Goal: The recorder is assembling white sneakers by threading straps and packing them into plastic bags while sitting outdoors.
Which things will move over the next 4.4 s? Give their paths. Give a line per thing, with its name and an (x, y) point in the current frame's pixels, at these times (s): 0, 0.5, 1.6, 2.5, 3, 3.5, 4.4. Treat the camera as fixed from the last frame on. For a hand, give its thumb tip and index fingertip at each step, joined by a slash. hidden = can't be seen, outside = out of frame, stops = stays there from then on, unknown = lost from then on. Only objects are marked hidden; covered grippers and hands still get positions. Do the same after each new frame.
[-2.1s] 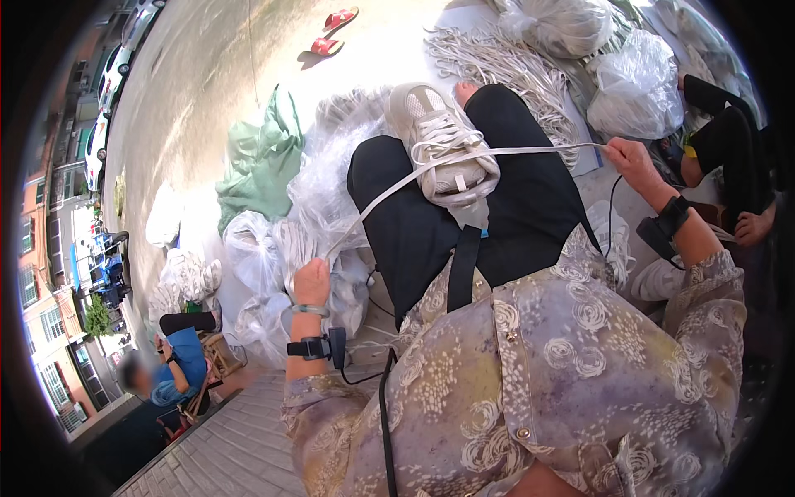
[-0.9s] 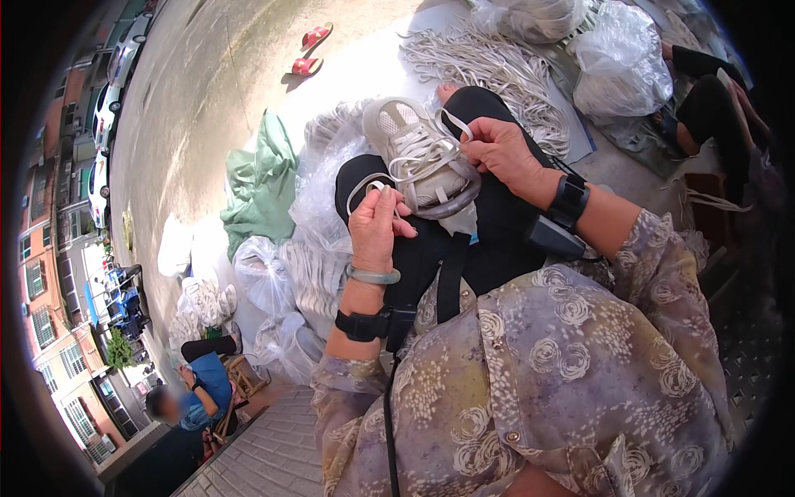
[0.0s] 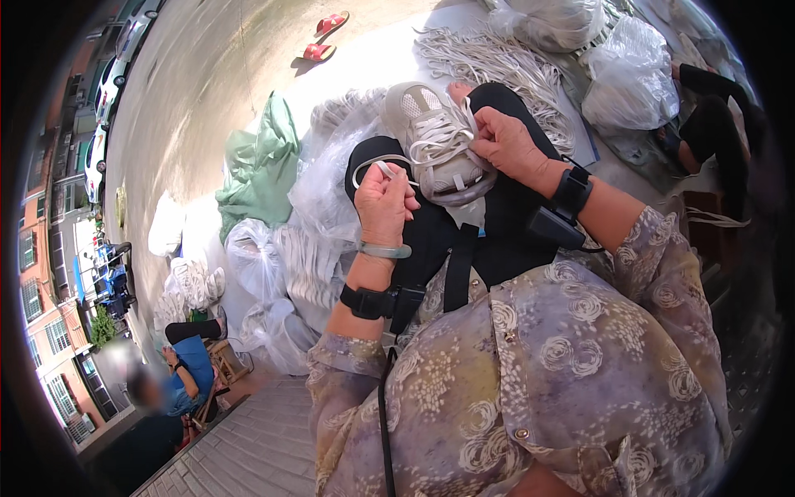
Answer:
stack of laced white sneaker uppers: (440, 144) (430, 135) (433, 140) (422, 139) (424, 136) (439, 150) (440, 143)
left hand: (403, 168)/(404, 171) (413, 158)/(410, 158) (400, 148)/(401, 157) (445, 165)/(446, 160) (450, 159)/(453, 161) (379, 230)/(381, 236) (356, 235)/(362, 238)
right hand: (474, 145)/(481, 135) (452, 181)/(451, 186) (454, 175)/(457, 174) (474, 156)/(483, 159) (478, 161)/(478, 160) (492, 140)/(486, 142) (487, 161)/(493, 148)

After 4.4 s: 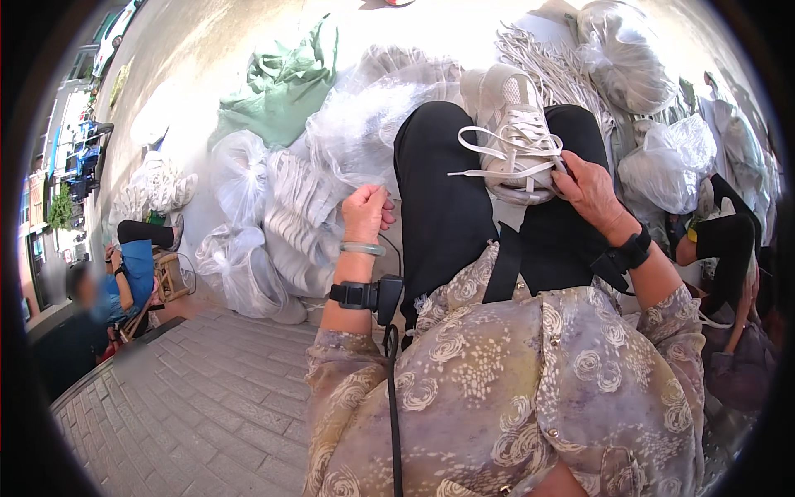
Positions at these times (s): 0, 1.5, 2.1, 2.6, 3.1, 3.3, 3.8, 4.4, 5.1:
stack of laced white sneaker uppers: (517, 137) (505, 131) (495, 131) (499, 128) (550, 108) (612, 113) (646, 172) (693, 252) (736, 401)
stack of unlaced white sneaker uppers: hidden hidden hidden hidden (477, 129) (503, 129) (470, 130) (451, 126) (463, 128)
left hand: (384, 187)/(389, 193) (492, 166)/(469, 150) (490, 167)/(471, 148) (454, 145)/(452, 148) (454, 153)/(452, 153) (471, 152)/(461, 138) (447, 157)/(441, 134) (421, 142)/(414, 126) (439, 145)/(431, 128)
right hand: (555, 175)/(563, 165) (548, 164)/(549, 136) (541, 149)/(538, 132) (541, 143)/(539, 127) (585, 132)/(580, 115) (636, 152)/(633, 133) (662, 202)/(657, 194) (700, 278)/(700, 264) (721, 422)/(733, 412)

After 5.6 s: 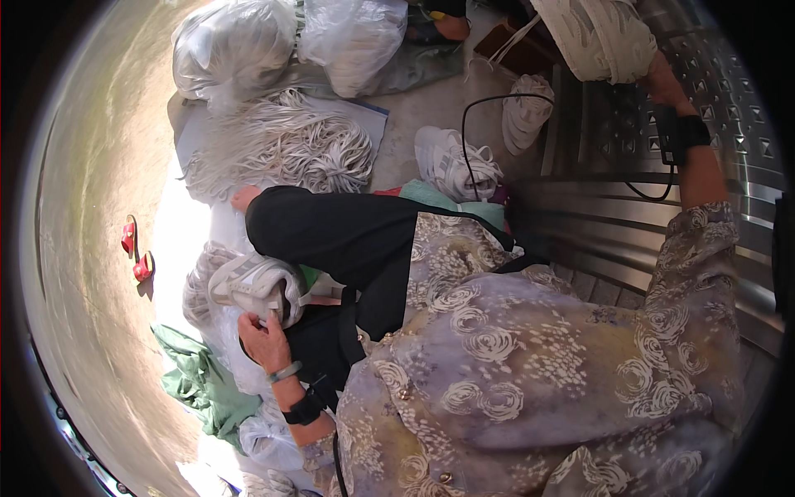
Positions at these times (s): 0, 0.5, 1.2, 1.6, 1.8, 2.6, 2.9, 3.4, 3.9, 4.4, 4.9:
stack of laced white sneaker uppers: (599, 35) (568, 64) (411, 101) (398, 104) (409, 116) (407, 123) (413, 126) (412, 126) (343, 147) (365, 121) (370, 122)
stack of unlaced white sneaker uppers: (257, 287) (255, 294) (261, 303) (259, 315) (263, 316) (266, 327) (267, 325) stops
pile of white shoelaces: (288, 147) (288, 147) (288, 147) (288, 147) (288, 147) (288, 147) (288, 147) (288, 147) (263, 134) (265, 151) (265, 151)
left hand: (270, 315)/(256, 318) (266, 323)/(251, 326) (271, 339)/(257, 338) (278, 352)/(262, 350) (281, 357)/(266, 355) (292, 371)/(274, 367) (293, 370)/(273, 365) (293, 369)/(274, 365) (301, 367)/(281, 363) stops
right hand: (629, 73)/(623, 45) (598, 95)/(592, 74) (443, 98)/(440, 98) (421, 107)/(424, 106) (432, 121)/(435, 113) (431, 129)/(431, 123) (438, 130)/(439, 129) (435, 132)/(438, 129) (369, 152)/(371, 146) (389, 126)/(392, 121) (393, 122)/(397, 111)

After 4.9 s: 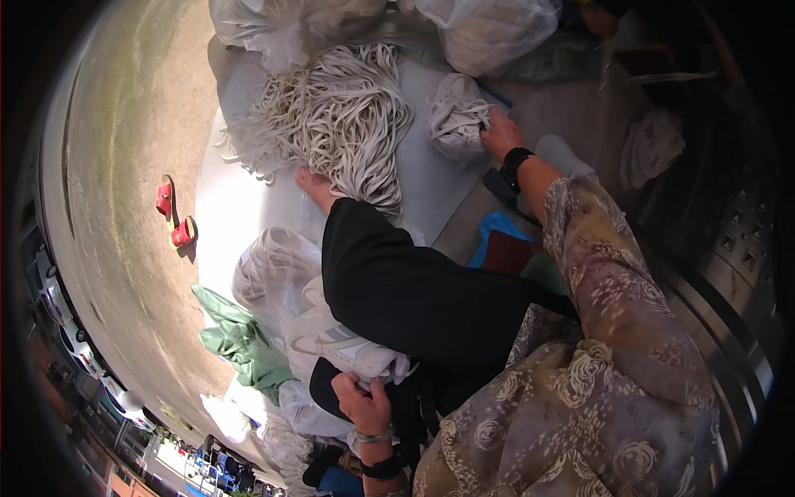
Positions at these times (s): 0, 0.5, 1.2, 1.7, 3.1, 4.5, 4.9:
right hand: (487, 130)/(493, 117) (485, 134)/(491, 122) (475, 144)/(489, 132) (475, 150)/(482, 129) (589, 214)/(587, 208) (575, 258)/(565, 259) (576, 258)/(561, 259)

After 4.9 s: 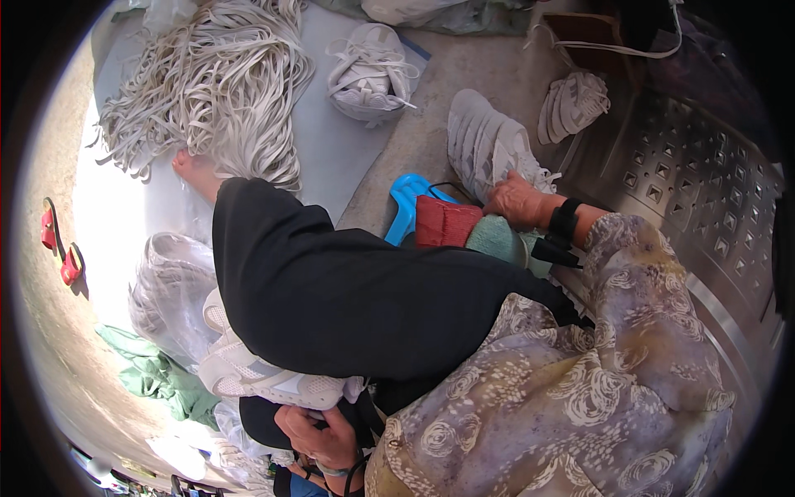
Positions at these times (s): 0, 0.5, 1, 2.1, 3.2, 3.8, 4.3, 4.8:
stack of laced white sneaker uppers: (371, 75) (371, 75) (370, 72) (371, 75) (462, 20) (624, 143) (598, 193) (552, 173)
stack of unlaced white sneaker uppers: (273, 375) (278, 373) (275, 373) (277, 375) (281, 367) (279, 348) (270, 339) (265, 338)
left hand: (318, 401)/(308, 409) (317, 397)/(308, 408) (321, 401)/(309, 410) (324, 398)/(311, 409) (321, 393)/(309, 402) (309, 370)/(294, 380) (292, 359)/(276, 369) (286, 357)/(270, 369)
right hand: (506, 216)/(488, 219) (449, 159)/(441, 155) (391, 101)/(393, 81) (398, 94)/(398, 88) (498, 57)/(471, 41) (624, 156)/(599, 145) (596, 187)/(582, 176) (555, 182)/(551, 175)

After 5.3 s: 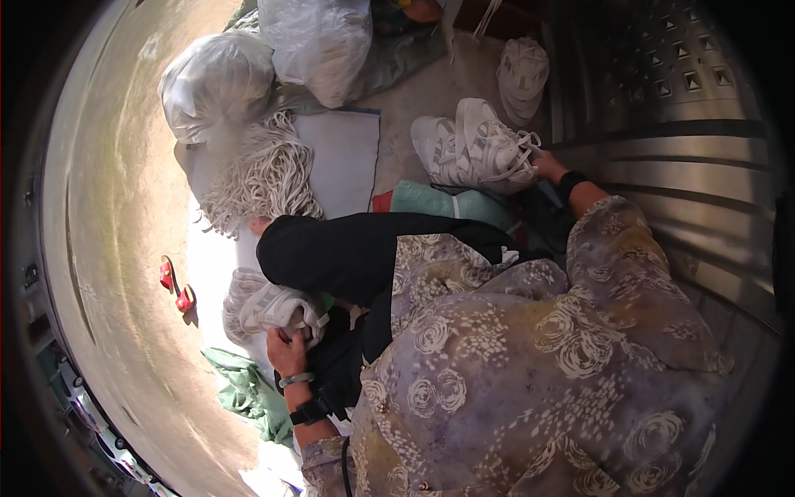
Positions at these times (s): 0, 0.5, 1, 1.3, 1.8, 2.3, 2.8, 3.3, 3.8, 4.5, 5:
stack of laced white sneaker uppers: (494, 148) (464, 158) (458, 153) (453, 155) (453, 147) (458, 148) (454, 153) (454, 152) (457, 155) (435, 159) hidden
stack of unlaced white sneaker uppers: (283, 314) (277, 320) (277, 318) (276, 315) (278, 311) (277, 314) (274, 320) (274, 316) (274, 315) (274, 317) (285, 282)
left hand: (297, 333)/(284, 339) (293, 338)/(281, 342) (291, 337)/(280, 339) (293, 335)/(282, 337) (295, 333)/(284, 335) (295, 334)/(285, 335) (292, 336)/(281, 336) (291, 335)/(279, 335) (290, 336)/(278, 336) (290, 336)/(279, 338) (353, 379)/(361, 378)
right hand: (523, 168)/(522, 165) (499, 167)/(492, 161) (499, 157)/(492, 151) (491, 158)/(483, 153) (492, 151)/(492, 149) (493, 157)/(496, 158) (489, 153)/(490, 145) (488, 150)/(488, 143) (492, 157)/(484, 146) (457, 190)/(444, 153) (488, 134)/(477, 132)

